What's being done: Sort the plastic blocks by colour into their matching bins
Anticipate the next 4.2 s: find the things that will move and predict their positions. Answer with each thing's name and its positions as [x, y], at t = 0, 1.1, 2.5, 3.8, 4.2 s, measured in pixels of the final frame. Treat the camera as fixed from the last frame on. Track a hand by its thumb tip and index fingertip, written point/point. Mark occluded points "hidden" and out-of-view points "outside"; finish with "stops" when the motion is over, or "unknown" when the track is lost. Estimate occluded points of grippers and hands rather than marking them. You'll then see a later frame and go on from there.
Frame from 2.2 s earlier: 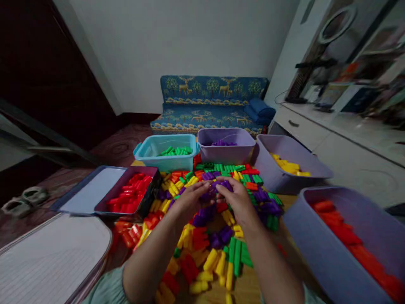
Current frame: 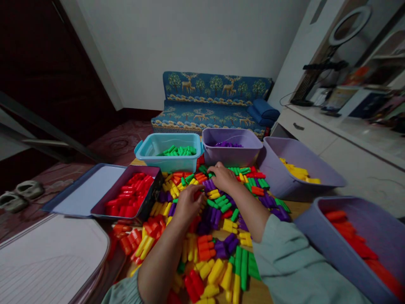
bunch of green blocks: [223, 203] [226, 201] [213, 186] [201, 195] [202, 194]
left hand: [203, 194]/[206, 188] [213, 205]/[216, 203] [192, 176]/[209, 179] [206, 192]/[208, 185] [202, 180]/[207, 187]
right hand: [214, 176]/[208, 173] [227, 206]/[231, 203] [216, 189]/[222, 200] [210, 194]/[212, 204] [200, 203]/[204, 187]

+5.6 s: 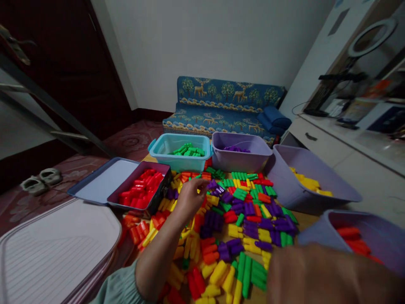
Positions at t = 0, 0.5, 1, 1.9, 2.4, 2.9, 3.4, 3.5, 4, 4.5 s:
bunch of purple blocks: hidden hidden hidden [228, 199] [229, 204] [228, 196] [222, 197] [222, 199] [223, 197] [221, 193]
left hand: [209, 187]/[213, 184] [213, 201]/[216, 189] [207, 201]/[213, 191] [215, 195]/[225, 190] [216, 197]/[226, 195] [221, 192]/[219, 192] [219, 186]/[225, 189] [221, 189]/[226, 189] [221, 191]/[221, 187] [217, 186]/[216, 175]

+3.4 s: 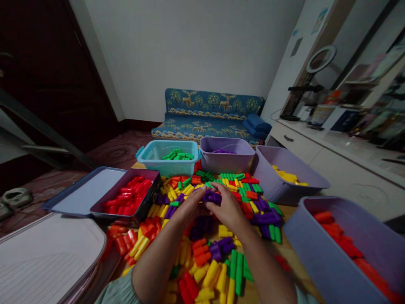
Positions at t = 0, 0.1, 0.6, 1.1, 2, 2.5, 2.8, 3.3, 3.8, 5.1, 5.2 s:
bunch of purple blocks: [212, 198] [212, 199] [212, 197] [211, 194] [210, 194] [219, 146] hidden hidden hidden hidden hidden
left hand: [208, 186]/[214, 190] [210, 189]/[215, 189] [210, 191]/[210, 188] [206, 186]/[205, 177] [207, 186]/[206, 180] [219, 131]/[216, 133] [212, 207]/[216, 198] [202, 233]/[210, 211] [213, 207]/[211, 197] [211, 214]/[214, 203] [211, 211]/[215, 203]
right hand: [210, 202]/[211, 183] [210, 204]/[208, 182] [216, 196]/[215, 192] [214, 190]/[212, 189] [211, 190]/[211, 188] [226, 144]/[226, 143] [232, 195]/[230, 190] [243, 225]/[235, 203] [218, 210]/[216, 192] [226, 198]/[229, 195] [225, 197]/[228, 194]

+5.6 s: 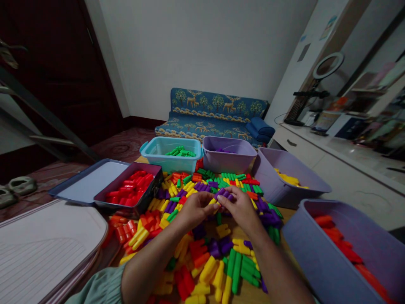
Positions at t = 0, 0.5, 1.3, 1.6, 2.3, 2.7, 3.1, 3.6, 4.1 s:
purple plastic block: [225, 195] [242, 189] hidden hidden hidden hidden hidden hidden hidden
bunch of yellow blocks: hidden hidden [222, 229] [221, 226] [215, 192] [224, 188] [286, 159] hidden hidden
left hand: [222, 205]/[221, 204] [212, 207]/[210, 209] [189, 193]/[194, 190] [190, 196]/[195, 191] [214, 195]/[209, 190] [227, 192]/[225, 178] [286, 145]/[287, 154] [207, 187]/[212, 181] [186, 192]/[193, 187]
right hand: [218, 196]/[222, 195] [234, 187]/[234, 187] [230, 234]/[223, 225] [229, 228]/[222, 223] [217, 197]/[218, 187] [225, 191]/[224, 184] unknown

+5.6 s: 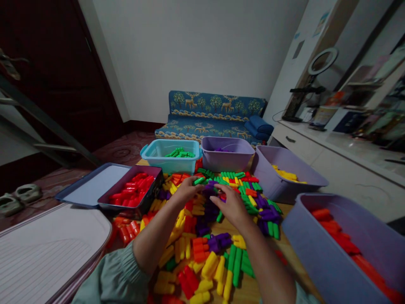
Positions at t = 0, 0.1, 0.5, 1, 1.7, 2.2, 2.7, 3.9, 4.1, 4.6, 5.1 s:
bunch of green blocks: [200, 181] [208, 185] [209, 193] [204, 194] [185, 154] hidden hidden hidden hidden hidden hidden
left hand: [204, 188]/[205, 185] [209, 189]/[210, 188] [214, 200]/[213, 195] [208, 201]/[212, 192] [187, 145]/[179, 133] [189, 212]/[191, 193] [208, 212]/[215, 196] [211, 209]/[211, 190] [205, 204]/[208, 192] [212, 239]/[216, 210] [205, 212]/[210, 212]
right hand: [212, 197]/[212, 186] [211, 194]/[213, 183] [211, 197]/[212, 191] [207, 196]/[209, 190] [188, 151]/[192, 144] [219, 210]/[215, 206] [217, 215]/[214, 198] [226, 191]/[226, 190] [215, 194]/[214, 184] [228, 216]/[229, 193] [228, 208]/[225, 194]

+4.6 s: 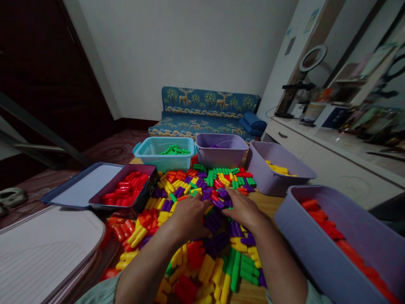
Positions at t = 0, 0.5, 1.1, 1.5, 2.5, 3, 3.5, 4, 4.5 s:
bunch of purple blocks: hidden hidden hidden hidden [219, 198] [222, 195] [206, 190] [207, 189] [221, 149]
left hand: [208, 234]/[212, 206] [201, 208]/[206, 208] [179, 194]/[186, 184] [179, 191]/[176, 182] [198, 183]/[194, 185] [198, 187]/[195, 186] [203, 188]/[205, 183] [205, 187]/[206, 182] [216, 147]/[220, 144]
right hand: [224, 211]/[224, 189] [224, 203]/[220, 189] [220, 221]/[215, 204] [212, 217]/[213, 206] [220, 203]/[216, 187] [224, 198]/[219, 191] [208, 196]/[209, 185] [207, 195]/[209, 187] [218, 150]/[221, 149]

